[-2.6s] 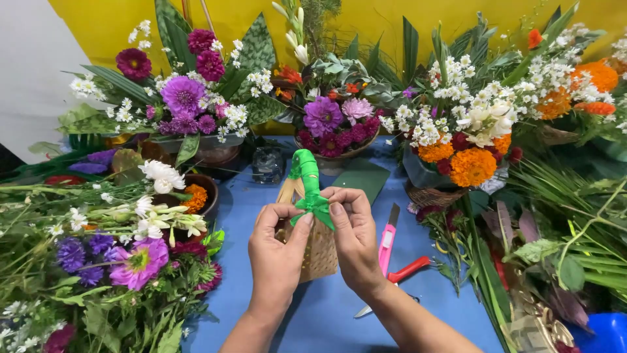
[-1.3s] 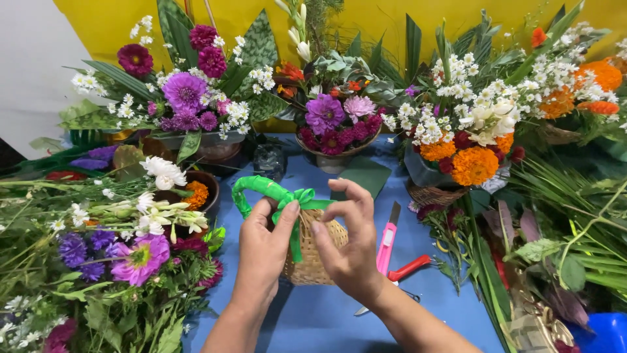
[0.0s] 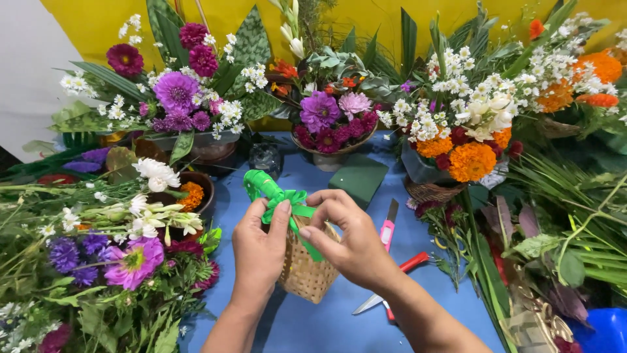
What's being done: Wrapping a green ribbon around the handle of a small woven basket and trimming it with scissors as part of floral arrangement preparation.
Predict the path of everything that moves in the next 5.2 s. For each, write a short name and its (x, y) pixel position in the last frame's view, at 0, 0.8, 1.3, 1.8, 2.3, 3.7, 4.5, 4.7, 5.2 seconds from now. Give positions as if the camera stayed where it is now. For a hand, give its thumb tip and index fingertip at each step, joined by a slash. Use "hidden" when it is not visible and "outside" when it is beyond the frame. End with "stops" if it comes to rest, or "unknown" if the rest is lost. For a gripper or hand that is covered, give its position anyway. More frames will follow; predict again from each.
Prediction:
small woven basket with green ribbon handle: (306, 251) (306, 252) (308, 258) (285, 247) (295, 249) (311, 261) (307, 255) (310, 260) (314, 265)
left hand: (284, 203)/(278, 224) (288, 206)/(288, 216) (313, 221)/(304, 234) (321, 233)/(309, 243) (326, 235)/(311, 244) (299, 213)/(300, 224) (306, 216)/(301, 229) (304, 217)/(301, 229) (310, 220)/(308, 225)
right hand: (305, 230)/(315, 234) (311, 227)/(317, 232) (324, 209)/(322, 206) (325, 223)/(316, 230) (327, 215)/(315, 219) (317, 224)/(319, 217) (318, 226)/(323, 225) (317, 233)/(325, 227) (327, 220)/(333, 226)

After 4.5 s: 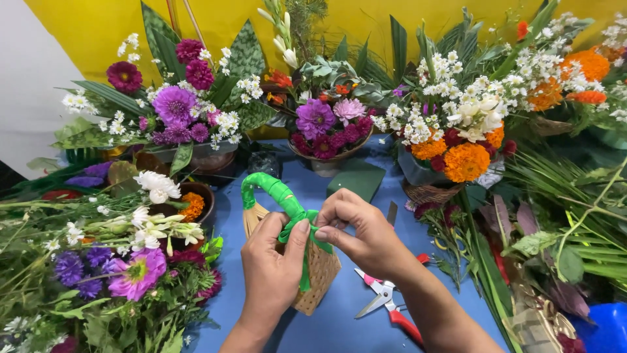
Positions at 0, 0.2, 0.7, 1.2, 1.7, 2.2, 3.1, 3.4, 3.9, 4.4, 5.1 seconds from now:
small woven basket with green ribbon handle: (306, 261) (309, 266) (313, 270) (314, 271) (315, 272) (318, 267) (309, 274) (310, 267) (313, 267) (313, 263) (318, 258)
left hand: (304, 222)/(299, 235) (301, 224)/(299, 235) (307, 226)/(306, 231) (307, 225)/(303, 240) (310, 229)/(307, 242) (299, 220)/(304, 227) (300, 222)/(305, 224) (305, 223)/(307, 226) (311, 227)/(315, 212) (308, 228)/(309, 203) (301, 225)/(307, 233)
right hand: (316, 231)/(320, 231) (315, 239)/(322, 232) (325, 226)/(330, 231) (318, 227)/(321, 209) (329, 226)/(323, 201) (335, 214)/(331, 203) (319, 224)/(324, 207) (312, 225)/(314, 211) (317, 217)/(316, 202) (312, 219)/(314, 207) (317, 210)/(315, 210)

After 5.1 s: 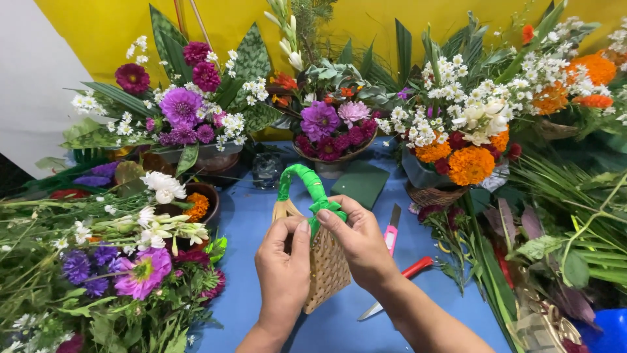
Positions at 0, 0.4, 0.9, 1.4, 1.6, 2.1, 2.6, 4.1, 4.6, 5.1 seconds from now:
small woven basket with green ribbon handle: (321, 259) (320, 259) (321, 259) (322, 265) (325, 261) (326, 259) (324, 260) (304, 252) (295, 247) (299, 268)
left hand: (304, 226)/(310, 234) (302, 225)/(307, 232) (300, 225)/(307, 230) (309, 226)/(311, 207) (313, 226)/(303, 202) (316, 236)/(296, 204) (326, 235)/(314, 206) (287, 216)/(278, 206) (298, 221)/(287, 217) (295, 220)/(292, 206)
right hand: (320, 212)/(318, 211) (319, 213)/(318, 211) (318, 214)/(316, 212) (319, 214)/(316, 211) (323, 210)/(321, 208) (321, 213)/(319, 208) (320, 214)/(314, 210) (302, 244)/(312, 241) (301, 241)/(309, 237) (302, 248)/(312, 252)

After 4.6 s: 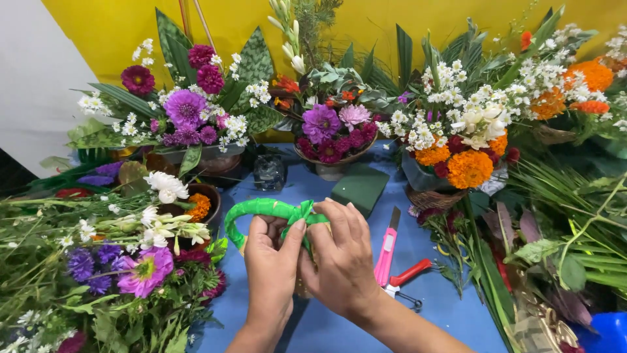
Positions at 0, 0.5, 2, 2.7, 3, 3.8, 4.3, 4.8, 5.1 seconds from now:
small woven basket with green ribbon handle: (298, 247) (302, 268) (311, 273) (310, 279) (310, 278) (311, 275) (314, 278) (307, 267) (306, 268)
left hand: (301, 222)/(290, 217) (298, 220)/(295, 207) (314, 233)/(312, 209) (327, 247)/(328, 234) (332, 244)/(338, 231) (323, 240)/(326, 222) (327, 245)/(329, 231) (307, 228)/(308, 211) (311, 230)/(310, 215)
right hand: (304, 241)/(312, 237) (305, 248)/(315, 252) (330, 218)/(326, 207) (316, 243)/(311, 245) (318, 237)/(316, 243) (341, 210)/(330, 213) (324, 225)/(327, 226) (333, 219)/(329, 228) (322, 228)/(326, 235)

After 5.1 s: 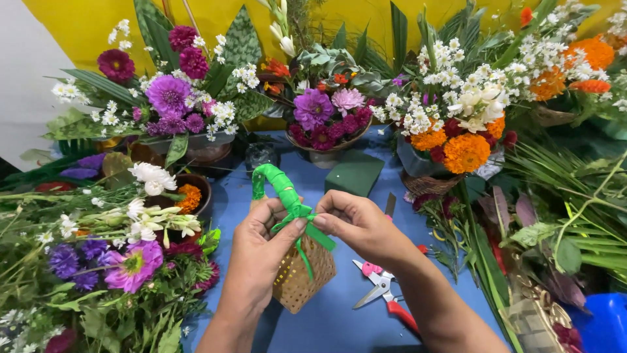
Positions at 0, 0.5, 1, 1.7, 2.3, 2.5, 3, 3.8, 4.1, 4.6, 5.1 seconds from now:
small woven basket with green ribbon handle: (300, 259) (285, 240) (280, 235) (287, 232) (287, 229) (286, 232) (283, 232) (283, 231) (281, 233) (288, 236) (290, 235)
red-handled scissors: (383, 287) (383, 287) (383, 287) (383, 287) (383, 287) (383, 287) (384, 291) (378, 282) (326, 283) (327, 269) (340, 255)
left hand: (304, 220)/(303, 204) (264, 201)/(255, 193) (258, 200)/(247, 199) (271, 205)/(259, 205) (262, 201)/(251, 197) (260, 200)/(249, 198) (258, 200)/(247, 200) (252, 200)/(241, 195) (257, 203)/(246, 196) (275, 208)/(265, 202) (276, 208)/(267, 200)
right hand: (315, 217)/(319, 225) (326, 207)/(326, 209) (297, 240)/(312, 250) (294, 254)/(305, 257) (386, 254)/(390, 251) (394, 248)/(399, 246) (390, 329)/(389, 255) (384, 282)/(371, 267) (343, 272)/(332, 261) (326, 271)/(334, 267) (328, 269)/(331, 265)

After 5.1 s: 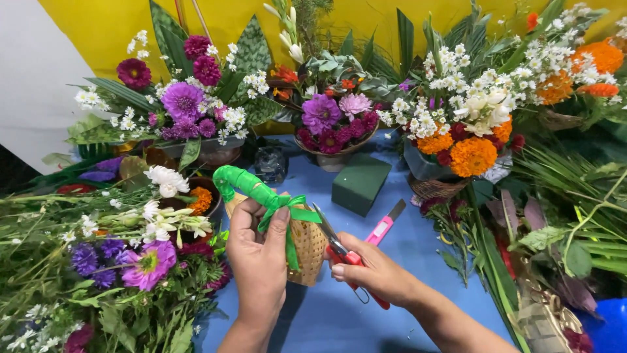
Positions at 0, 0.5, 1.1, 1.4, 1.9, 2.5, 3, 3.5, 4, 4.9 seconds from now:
left hand: (283, 210)/(274, 202) (282, 210)/(274, 203) (283, 211)/(274, 203) (283, 210)/(274, 204) (279, 209)/(270, 201) (276, 207)/(266, 198) stops
right hand: (333, 270)/(336, 266) (331, 270)/(335, 267) (333, 270)/(336, 265) (331, 269)/(337, 267) (334, 273)/(314, 247) (338, 277)/(328, 261) (335, 276)/(329, 261) (335, 278)/(312, 242) (336, 277)/(331, 266) (336, 273)/(320, 250)

